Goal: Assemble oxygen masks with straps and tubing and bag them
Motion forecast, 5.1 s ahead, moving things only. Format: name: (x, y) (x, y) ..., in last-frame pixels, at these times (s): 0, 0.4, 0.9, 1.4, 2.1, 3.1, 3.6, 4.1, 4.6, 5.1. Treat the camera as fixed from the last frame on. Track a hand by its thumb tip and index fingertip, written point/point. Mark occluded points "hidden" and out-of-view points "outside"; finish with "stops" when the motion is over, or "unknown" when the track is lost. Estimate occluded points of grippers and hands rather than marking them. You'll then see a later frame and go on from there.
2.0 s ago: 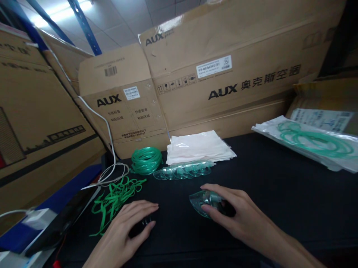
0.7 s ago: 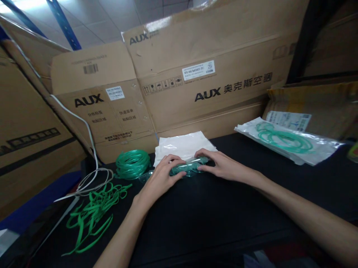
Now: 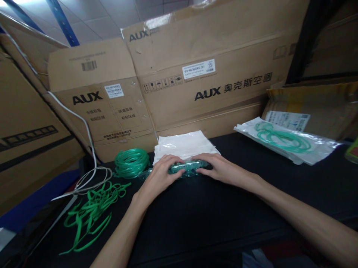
white and clear plastic pouch: (287, 139) (287, 139) (287, 139) (287, 139) (287, 139) (271, 130) (252, 123) (179, 125) (185, 131) (180, 133)
coiled green oxygen tubing: (287, 139) (287, 139) (287, 139) (287, 139) (287, 139) (268, 136) (244, 133) (186, 126) (190, 131) (185, 132)
clear green oxygen mask: (263, 130) (263, 130) (263, 130) (263, 130) (263, 130) hidden hidden (172, 126) (174, 128) (170, 128)
left hand: (184, 171)/(185, 164) (184, 170)/(184, 164) (184, 170)/(186, 163) (184, 171)/(186, 164) (184, 171)/(186, 163) (186, 171)/(188, 172) (227, 157)/(220, 147) (184, 134)/(187, 138) (176, 138)/(175, 139) (172, 140)/(171, 139)
right hand: (197, 171)/(189, 161) (198, 172)/(190, 160) (198, 168)/(190, 160) (198, 171)/(190, 160) (195, 170)/(190, 160) (269, 130)/(263, 132) (252, 110)/(240, 108) (188, 149)/(181, 147) (219, 127)/(218, 132) (213, 137)/(214, 135)

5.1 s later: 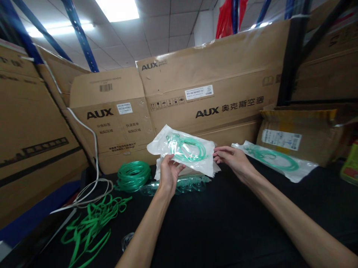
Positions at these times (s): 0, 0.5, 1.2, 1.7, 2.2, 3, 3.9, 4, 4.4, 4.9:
white and clear plastic pouch: (183, 150) (183, 150) (189, 153) (184, 153) (174, 150) (188, 158) (190, 161) (190, 161) (187, 161) (187, 161)
coiled green oxygen tubing: (189, 150) (189, 150) (197, 155) (199, 156) (234, 135) (251, 128) (281, 120) (280, 121) (277, 137) (242, 212)
clear green oxygen mask: (174, 144) (173, 143) (182, 145) (181, 149) (208, 149) (219, 142) (241, 164) (247, 171) (245, 188) (210, 233)
green elastic strap: hidden hidden hidden hidden (218, 160) (218, 153) (248, 168) (253, 174) (257, 193) (203, 202)
left hand: (175, 155)/(175, 153) (173, 154)/(174, 152) (178, 154)/(180, 152) (166, 154)/(172, 151) (163, 155)/(166, 154) (175, 151)/(178, 151) (193, 162)/(189, 159) (195, 161)/(191, 158) (245, 182)/(234, 165) (217, 249)/(210, 217)
right hand: (213, 153)/(215, 151) (212, 149)/(212, 146) (206, 155)/(204, 154) (210, 153)/(212, 151) (243, 133)/(247, 134) (254, 127)/(260, 132) (277, 122)/(282, 125) (278, 123)/(285, 126) (284, 141)/(287, 140) (253, 202)/(253, 198)

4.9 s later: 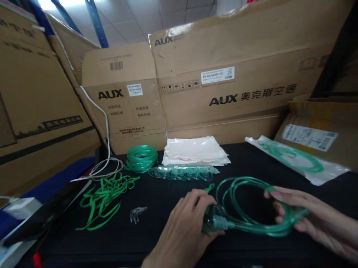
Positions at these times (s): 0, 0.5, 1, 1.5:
coiled green oxygen tubing: (255, 205) (222, 197) (226, 207) (225, 208)
clear green oxygen mask: (213, 219) (196, 221) (197, 230) (198, 229)
green elastic strap: (209, 191) (193, 195) (192, 197) (193, 194)
left hand: (219, 234)/(215, 205) (209, 233)/(209, 209) (206, 235)/(212, 227) (209, 232)/(213, 224)
right hand: (265, 197)/(265, 193) (232, 215)/(223, 204) (220, 231)/(218, 235) (223, 227)/(220, 237)

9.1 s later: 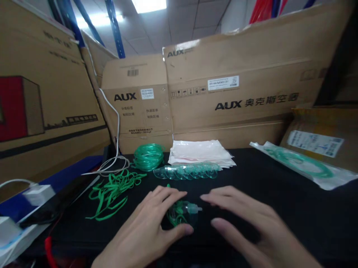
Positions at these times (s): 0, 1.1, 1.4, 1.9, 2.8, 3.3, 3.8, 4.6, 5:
clear green oxygen mask: (182, 214) (206, 203) (208, 207) (212, 215) (220, 209) (219, 213) (227, 204) (217, 224) (216, 228)
green elastic strap: (176, 212) (201, 208) (196, 201) (201, 216) (199, 212) (195, 207) (189, 204) (197, 213) (194, 227)
left hand: (187, 229)/(187, 196) (194, 215)/(196, 219) (195, 215)/(200, 221) (193, 215)/(197, 220) (194, 221)/(194, 228) (197, 219)/(198, 214) (180, 203)/(179, 211) (193, 216)/(194, 232) (193, 221)/(189, 232)
right hand: (207, 226)/(199, 203) (199, 223)/(195, 189) (200, 225)/(194, 189) (211, 225)/(197, 210) (218, 221)/(206, 201) (215, 226)/(202, 203) (221, 211)/(211, 190) (215, 237)/(195, 211) (216, 243)/(193, 217)

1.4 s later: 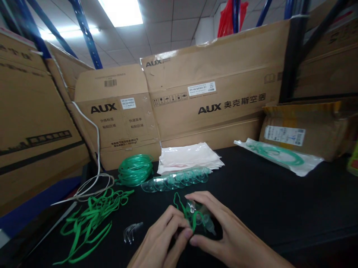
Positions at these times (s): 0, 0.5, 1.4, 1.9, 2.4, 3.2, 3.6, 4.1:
clear green oxygen mask: (200, 217) (206, 226) (213, 217) (211, 223) (219, 209) (211, 235) (210, 240) (210, 231)
green elastic strap: (187, 213) (195, 229) (192, 224) (187, 220) (181, 218) (190, 227) (188, 244) (195, 237)
left hand: (187, 230)/(194, 236) (185, 231)/(191, 234) (188, 236)/(189, 246) (191, 233)/(192, 226) (172, 218)/(172, 227) (186, 231)/(189, 250) (187, 236)/(185, 251) (191, 236)/(186, 255)
right hand: (195, 240)/(184, 200) (205, 238)/(189, 224) (212, 231)/(198, 211) (209, 238)/(193, 214) (214, 219)/(202, 197) (211, 251)/(187, 226) (213, 258)/(185, 234) (209, 236)/(188, 218)

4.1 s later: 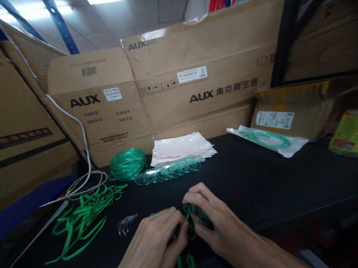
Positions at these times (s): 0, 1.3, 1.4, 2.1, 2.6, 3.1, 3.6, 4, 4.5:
clear green oxygen mask: (201, 216) (210, 244) (207, 232) (208, 209) (210, 203) (208, 204) (208, 201) (200, 198) (198, 196)
green elastic strap: (187, 223) (179, 225) (179, 224) (177, 207) (107, 197) (99, 200) hidden hidden hidden
left hand: (184, 223)/(178, 241) (178, 215)/(182, 217) (178, 215)/(183, 217) (181, 218)/(187, 218) (119, 179)/(119, 178) (98, 193)/(96, 192) (203, 182)/(201, 206) (198, 194)/(203, 206) (191, 193)/(199, 191)
right hand: (201, 220)/(180, 207) (209, 261)/(189, 252) (205, 246)/(188, 236) (197, 199)/(193, 191) (201, 190)/(197, 182) (197, 196)/(192, 185) (196, 219)/(187, 191) (198, 197)/(190, 183) (197, 201)/(192, 186)

